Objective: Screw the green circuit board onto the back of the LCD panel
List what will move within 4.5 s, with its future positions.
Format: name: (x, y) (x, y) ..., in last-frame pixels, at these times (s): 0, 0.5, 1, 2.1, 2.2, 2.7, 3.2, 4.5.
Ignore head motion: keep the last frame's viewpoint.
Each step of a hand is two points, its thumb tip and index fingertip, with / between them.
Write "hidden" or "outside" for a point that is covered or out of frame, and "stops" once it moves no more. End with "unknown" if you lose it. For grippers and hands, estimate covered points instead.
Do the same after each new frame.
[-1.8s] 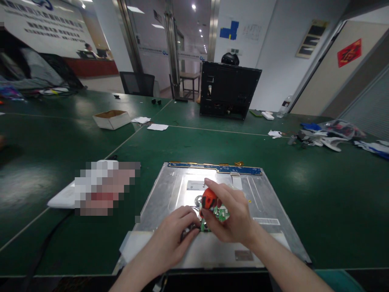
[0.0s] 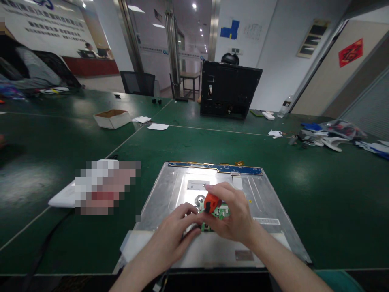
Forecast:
orange and black screwdriver: (210, 204) (209, 200) (208, 201) (209, 203) (209, 203) (209, 205) (212, 204) (271, 195)
left hand: (196, 227)/(205, 226) (197, 228)/(204, 229) (197, 228)/(204, 229) (196, 227)/(204, 227) (197, 227)/(204, 228) (197, 227)/(204, 229) (196, 229)/(204, 229) (206, 183)/(201, 182)
right hand: (203, 215)/(205, 188) (208, 211)/(206, 187) (206, 211)/(204, 186) (204, 214)/(204, 189) (204, 214)/(204, 189) (205, 213)/(206, 189) (208, 214)/(211, 188) (279, 184)/(273, 194)

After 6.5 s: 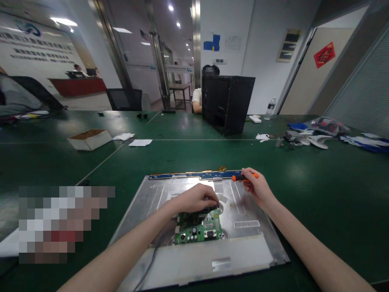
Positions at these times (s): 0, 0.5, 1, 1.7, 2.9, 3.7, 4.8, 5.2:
orange and black screwdriver: (237, 178) (234, 183) (233, 184) (231, 185) (232, 185) (232, 186) (245, 182) (232, 178)

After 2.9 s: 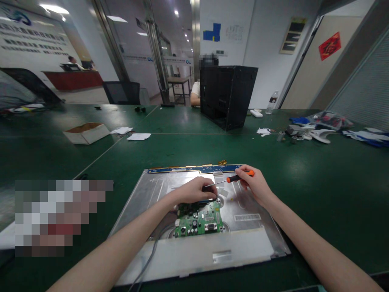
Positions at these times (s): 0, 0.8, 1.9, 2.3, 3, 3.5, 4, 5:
orange and black screwdriver: (233, 178) (233, 179) (247, 175) (233, 171) (227, 173) (222, 174) (221, 174) (222, 179)
right hand: (235, 170)/(239, 177) (235, 169)/(240, 176) (245, 162)/(253, 165) (229, 158)/(231, 149) (222, 179)/(220, 175) (218, 181)/(216, 178) (216, 182)/(214, 179) (220, 181)/(220, 181)

